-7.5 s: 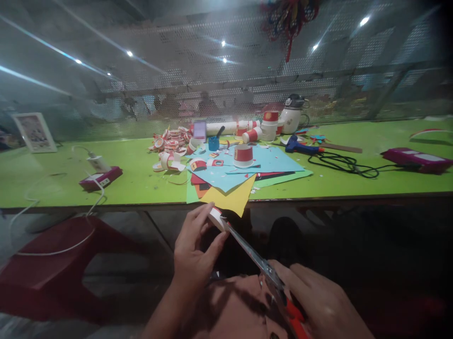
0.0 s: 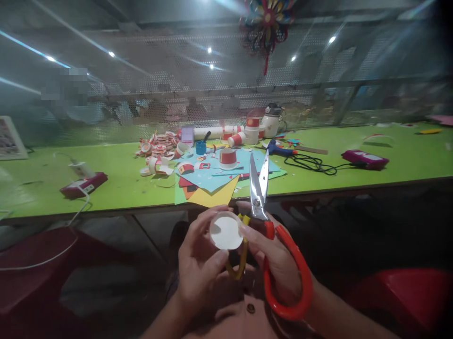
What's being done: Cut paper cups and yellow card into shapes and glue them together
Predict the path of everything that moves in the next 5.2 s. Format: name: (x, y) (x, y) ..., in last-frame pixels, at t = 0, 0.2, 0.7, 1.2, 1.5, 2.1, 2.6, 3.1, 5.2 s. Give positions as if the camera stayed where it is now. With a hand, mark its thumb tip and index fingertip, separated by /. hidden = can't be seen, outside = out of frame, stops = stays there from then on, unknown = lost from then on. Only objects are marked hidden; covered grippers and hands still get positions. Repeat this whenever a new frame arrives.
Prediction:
red and white paper cup base: (226, 231) (229, 232) (235, 235) (234, 239) (224, 229) (216, 225) (217, 226) (215, 226) (212, 227)
scissors with red and yellow handles: (261, 223) (261, 215) (256, 209) (258, 210) (271, 219) (268, 277) (269, 277) (269, 277) (264, 268)
left hand: (225, 246)/(215, 213) (209, 225)/(223, 210) (224, 228)/(242, 220) (224, 230)/(241, 224) (216, 225)/(227, 211) (209, 229)/(218, 213) (212, 231)/(221, 214) (211, 231)/(222, 214) (210, 236)/(218, 216)

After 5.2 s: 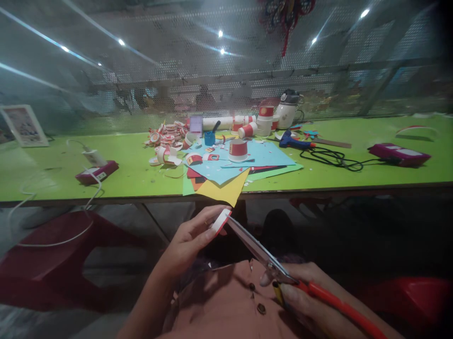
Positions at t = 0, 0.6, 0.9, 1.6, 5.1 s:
red and white paper cup base: (221, 221) (222, 225) (221, 222) (224, 219) (217, 234)
left hand: (218, 230)/(228, 210) (217, 233)/(227, 210) (219, 234)/(227, 209) (225, 235)/(223, 208) (210, 220)/(225, 230)
right hand: (280, 287)/(275, 310) (276, 286)/(269, 302) (279, 294)/(266, 290) (268, 289)/(259, 277) (291, 290)/(275, 300)

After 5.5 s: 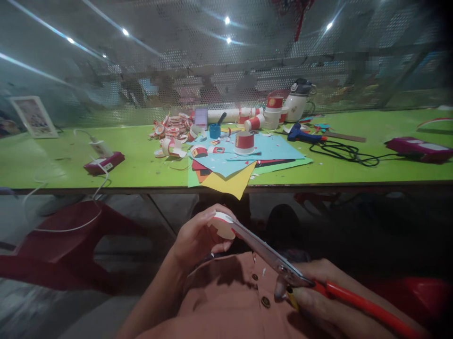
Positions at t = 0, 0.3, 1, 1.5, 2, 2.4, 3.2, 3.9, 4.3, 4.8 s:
red and white paper cup base: (224, 225) (225, 224) (222, 212) (224, 211) (223, 213) (223, 214) (219, 212) (224, 209) (223, 208) (227, 209)
scissors with red and yellow handles: (291, 273) (292, 273) (284, 269) (281, 270) (282, 270) (279, 269) (283, 268) (281, 264) stops
left hand: (217, 211)/(233, 221) (218, 211)/(234, 220) (212, 208)/(233, 205) (219, 212)/(234, 201) (219, 213)/(232, 203) (219, 216)/(232, 203) (214, 216)/(225, 196) (227, 224)/(226, 195) (222, 219)/(225, 193) (225, 221)/(227, 196)
right hand: (301, 296)/(279, 290) (297, 293)/(279, 298) (288, 291)/(274, 285) (275, 283)/(264, 273) (270, 285)/(265, 291) (267, 283)/(266, 293) (267, 275)/(254, 269) unknown

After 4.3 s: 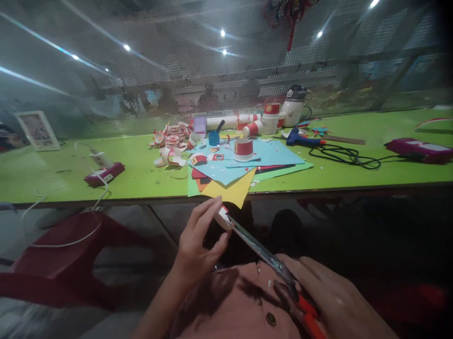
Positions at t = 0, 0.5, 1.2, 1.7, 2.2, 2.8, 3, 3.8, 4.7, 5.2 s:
red and white paper cup base: (224, 218) (227, 220) (228, 220) (227, 221) (227, 222) (229, 222) (228, 222) (228, 223) (223, 227) (212, 229)
scissors with red and yellow handles: (286, 275) (285, 277) (287, 278) (289, 279) (289, 277) (288, 276) (287, 277) (288, 284) (308, 275) (287, 278)
left hand: (223, 230)/(225, 204) (226, 232)/(227, 206) (229, 233)/(227, 207) (226, 233)/(226, 206) (226, 234)/(229, 208) (228, 235)/(229, 208) (227, 235)/(228, 208) (227, 236)/(228, 210) (226, 240)/(224, 209) (214, 242)/(213, 211)
right hand: (296, 292)/(274, 262) (300, 296)/(275, 262) (298, 292)/(275, 266) (301, 295)/(278, 265) (299, 294)/(274, 265) (300, 292)/(275, 263) (299, 293)/(274, 266) (283, 306)/(267, 278) (299, 287)/(282, 271) (279, 294)/(263, 272)

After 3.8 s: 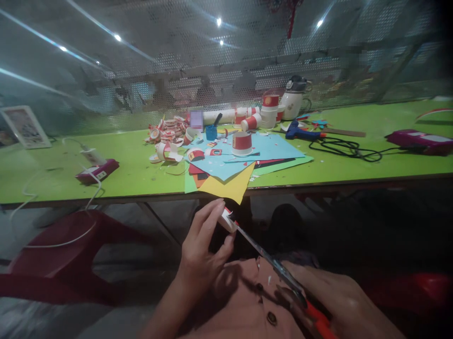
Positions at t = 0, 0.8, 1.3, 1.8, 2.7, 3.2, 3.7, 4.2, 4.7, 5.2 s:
red and white paper cup base: (227, 219) (222, 223) (210, 226) (214, 230) (218, 235) (217, 230) (214, 227) (220, 228) (236, 243) (237, 241)
scissors with red and yellow handles: (289, 280) (310, 271) (288, 274) (295, 274) (292, 275) (292, 275) (289, 276) (288, 256) (254, 209) (254, 210)
left hand: (226, 232)/(227, 206) (225, 237)/(222, 206) (212, 240)/(211, 208) (216, 245)/(220, 211) (222, 252)/(224, 217) (219, 242)/(220, 211) (204, 223)/(217, 207) (208, 212)/(231, 216) (227, 222)/(250, 234) (228, 221)/(252, 231)
right hand: (285, 302)/(268, 274) (300, 283)/(283, 266) (280, 290)/(263, 268) (283, 287)/(272, 270) (287, 289)/(271, 266) (283, 286)/(269, 269) (282, 289)/(267, 273) (281, 265)/(273, 260) (249, 228)/(249, 217) (251, 225)/(247, 213)

